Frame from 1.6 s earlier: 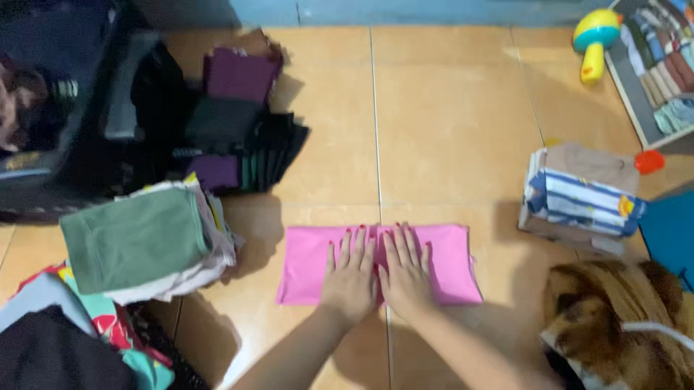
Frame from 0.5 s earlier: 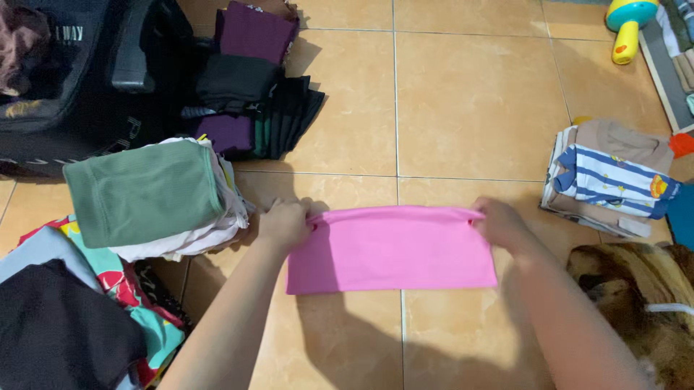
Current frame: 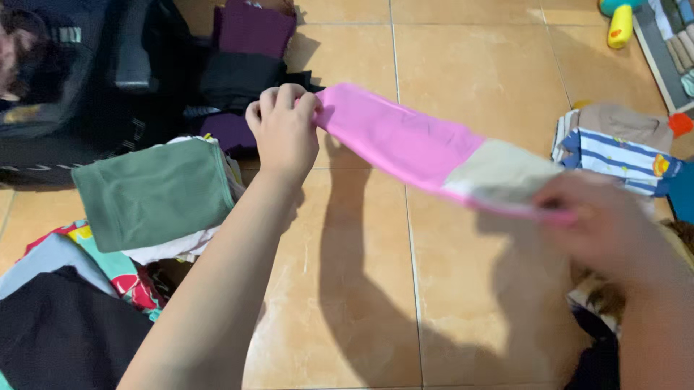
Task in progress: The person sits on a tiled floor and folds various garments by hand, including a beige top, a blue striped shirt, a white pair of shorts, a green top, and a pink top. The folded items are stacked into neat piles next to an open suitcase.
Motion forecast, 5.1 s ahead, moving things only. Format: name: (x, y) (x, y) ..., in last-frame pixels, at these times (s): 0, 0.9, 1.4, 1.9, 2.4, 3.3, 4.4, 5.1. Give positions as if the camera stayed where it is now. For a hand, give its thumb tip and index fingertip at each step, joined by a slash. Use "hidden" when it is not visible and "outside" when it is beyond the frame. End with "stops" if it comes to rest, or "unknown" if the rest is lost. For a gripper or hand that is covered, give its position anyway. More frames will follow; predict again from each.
pink top: (428, 155) (392, 218) (392, 200) (382, 215) (379, 216) (386, 214) (389, 267) (172, 203)
left hand: (309, 124)/(317, 112) (369, 281)/(377, 266) (360, 232)/(349, 228) (350, 249)/(363, 221) (347, 253)/(353, 235) (352, 224)/(349, 229) (364, 250)/(348, 233) (44, 199)/(83, 199)
right hand: (544, 223)/(543, 204) (446, 271)/(428, 260) (433, 233)/(438, 226) (434, 246)/(404, 230) (420, 250)/(407, 235) (421, 215)/(427, 212) (397, 260)/(383, 234) (229, 194)/(213, 180)

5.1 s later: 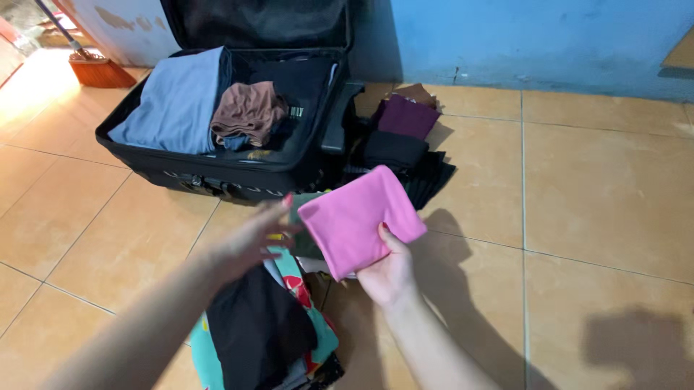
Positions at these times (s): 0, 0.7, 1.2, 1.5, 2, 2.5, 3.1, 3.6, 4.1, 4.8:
pink top: (360, 221) (329, 205) (322, 214) (317, 205) (317, 209) (312, 209) (335, 208) (350, 218) stops
left hand: (285, 203)/(288, 208) (293, 216)/(282, 187) (291, 230)/(273, 198) (334, 229)/(315, 185) (344, 243)/(319, 199) (341, 238)/(311, 195) (353, 234)/(326, 195) (361, 190)/(332, 139) (412, 203)/(388, 190) (391, 182)/(394, 140)
right hand: (382, 226)/(369, 214) (360, 212)/(370, 206) (358, 219)/(371, 193) (322, 231)/(325, 190) (327, 234)/(324, 200) (326, 238)/(326, 202) (367, 227)/(356, 204) (539, 159)/(532, 127) (537, 192)/(529, 166) (431, 171)/(425, 141)

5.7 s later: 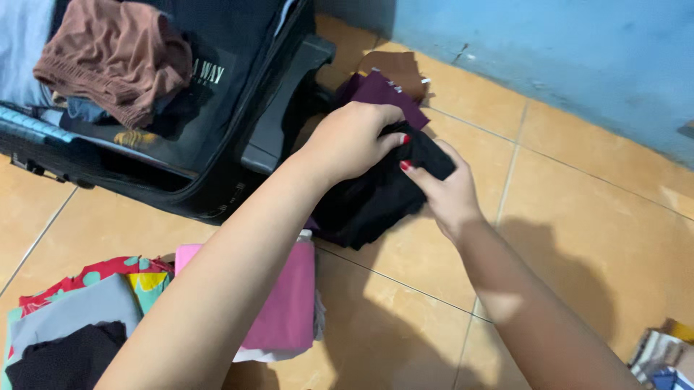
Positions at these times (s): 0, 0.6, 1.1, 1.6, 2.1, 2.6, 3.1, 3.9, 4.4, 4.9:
black folded garment: (388, 179) (447, 269) (463, 266) (488, 279) (486, 267) (474, 264) (485, 273) (503, 326) stops
light blue folded garment: hidden (336, 163) (336, 163) (336, 163) (336, 163) (336, 163) (336, 163) (339, 168) (395, 213) (460, 255)
left hand: (400, 142)/(397, 127) (423, 220)/(410, 217) (409, 269)/(406, 252) (446, 340)/(452, 326) (427, 246)/(408, 229) (410, 271)/(404, 269) (406, 256)/(392, 251) (350, 191)/(354, 186) (406, 279)/(415, 261) (376, 276)/(372, 270)
right hand: (405, 166)/(411, 145) (492, 265)/(490, 264) (463, 268)/(490, 242) (482, 322)/(493, 312) (488, 267)/(516, 246) (481, 264)/(501, 243) (429, 283)/(439, 252) (426, 245)/(407, 249) (421, 224)/(417, 210) (484, 265)/(477, 241)

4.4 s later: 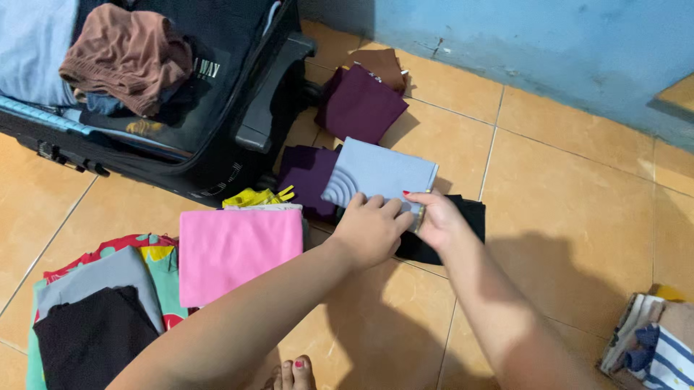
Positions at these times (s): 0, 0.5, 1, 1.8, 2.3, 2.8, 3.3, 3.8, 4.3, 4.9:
light blue folded garment: (380, 180) (449, 223) (446, 225) (438, 234) (438, 234) (438, 234) (438, 234) hidden hidden hidden
dark purple folded garment: (306, 177) (306, 177) (306, 177) (322, 182) (320, 181) (337, 164) (395, 176) (457, 217) (462, 223) (453, 239)
dark green folded garment: (352, 188) (352, 188) (352, 188) (352, 188) (352, 188) (352, 188) (352, 188) (352, 188) (352, 188) (338, 182)
left hand: (393, 239)/(400, 222) (369, 245)/(366, 242) (406, 238)/(395, 217) (321, 168)/(325, 163) (299, 172)/(301, 168) (311, 177)/(296, 154) (373, 179)/(353, 178) (420, 233)/(408, 192) (417, 239)/(415, 203) (325, 161)/(316, 141)
right hand: (409, 195)/(406, 183) (475, 234)/(469, 214) (472, 230)/(464, 209) (374, 214)/(367, 215) (334, 207)/(335, 208) (366, 168)/(372, 163) (435, 188)/(420, 164) (487, 238)/(475, 210) (485, 239)/(484, 225) (355, 225)/(351, 219)

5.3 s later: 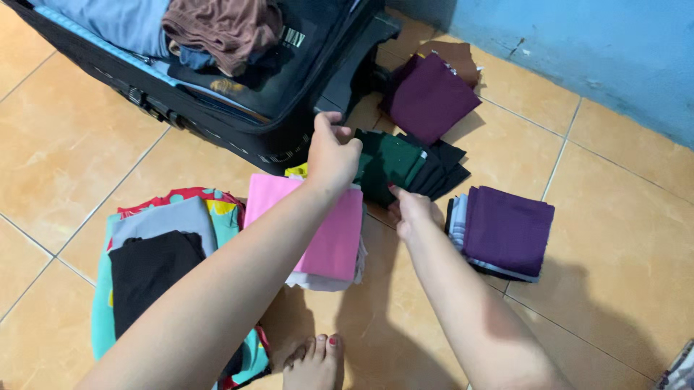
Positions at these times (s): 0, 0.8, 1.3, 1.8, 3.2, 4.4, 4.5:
dark green folded garment: (388, 166) (486, 179) (556, 218) (543, 222) (519, 237) (519, 237) hidden
black garment with white tag: (432, 170) (432, 170) (432, 170) (432, 170) (410, 164) (524, 209) (516, 216)
left hand: (355, 143)/(336, 115) (437, 171)/(420, 185) (493, 222)/(481, 175) (485, 229)/(467, 199) (391, 162)/(370, 164) (506, 213)/(501, 186) (502, 217)/(484, 201)
right hand: (392, 187)/(396, 190) (505, 189)/(492, 151) (552, 238)/(550, 202) (543, 236)/(559, 214) (427, 182)/(427, 187) (548, 232)/(552, 189) (546, 225)/(550, 201)

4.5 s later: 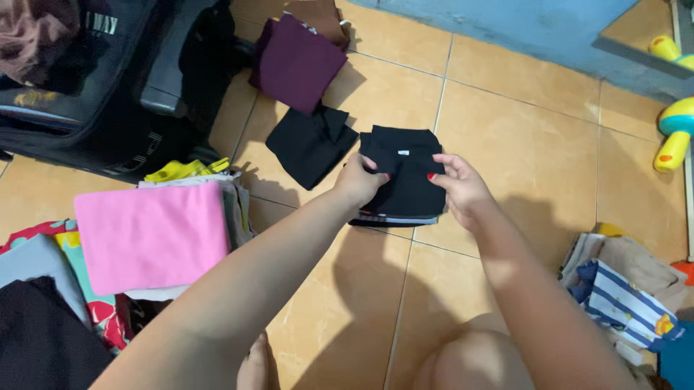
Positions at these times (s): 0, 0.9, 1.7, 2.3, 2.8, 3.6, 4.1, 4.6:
black garment with white tag: (310, 144) (310, 144) (324, 143) (306, 166) (339, 239) (399, 309) (360, 313) (353, 312)
left hand: (389, 178)/(372, 164) (363, 157)/(351, 136) (296, 153)/(287, 151) (311, 161)/(301, 162) (343, 295)/(342, 270) (367, 292)/(373, 247) (359, 314)/(377, 262) (342, 273)/(344, 242)
right hand: (428, 176)/(430, 152) (444, 170)/(460, 160) (323, 182)/(330, 181) (334, 187)/(333, 167) (413, 218)/(370, 202) (424, 260)/(399, 247) (379, 278)/(410, 240) (411, 276)/(402, 273)

